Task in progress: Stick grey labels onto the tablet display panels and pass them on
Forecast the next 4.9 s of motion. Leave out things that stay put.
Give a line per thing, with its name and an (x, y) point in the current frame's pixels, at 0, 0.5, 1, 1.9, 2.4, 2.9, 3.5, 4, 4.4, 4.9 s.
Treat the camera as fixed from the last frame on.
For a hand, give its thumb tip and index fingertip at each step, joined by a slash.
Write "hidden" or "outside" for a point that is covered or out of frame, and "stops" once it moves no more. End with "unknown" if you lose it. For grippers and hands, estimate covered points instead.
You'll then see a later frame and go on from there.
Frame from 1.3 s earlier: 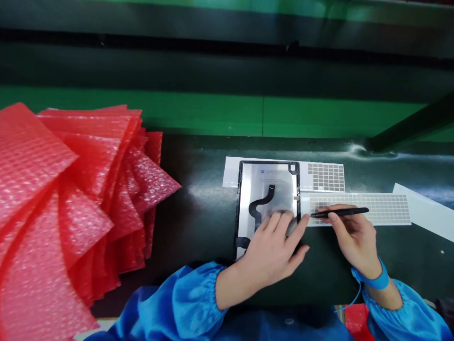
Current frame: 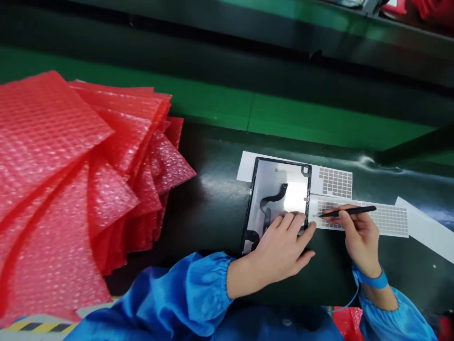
black tweezers: (349, 211) (300, 179) (281, 172) (283, 172) (311, 182) (334, 190) (340, 191) stops
red bubble wrap bag: (46, 133) (46, 133) (46, 133) (46, 133) (46, 133) (5, 169) (294, 106) (295, 100) stops
left hand: (312, 253)/(314, 224) (249, 199)/(252, 189) (251, 201)/(253, 188) (250, 202)/(259, 186) (73, 263)/(114, 245) outside/(2, 139) (294, 84)/(286, 74) (273, 138)/(254, 139) (260, 209)/(248, 210) (254, 193)/(246, 195)
right hand: (339, 211)/(336, 208) (289, 177)/(293, 177) (272, 170)/(276, 171) (273, 170)/(277, 170) unknown

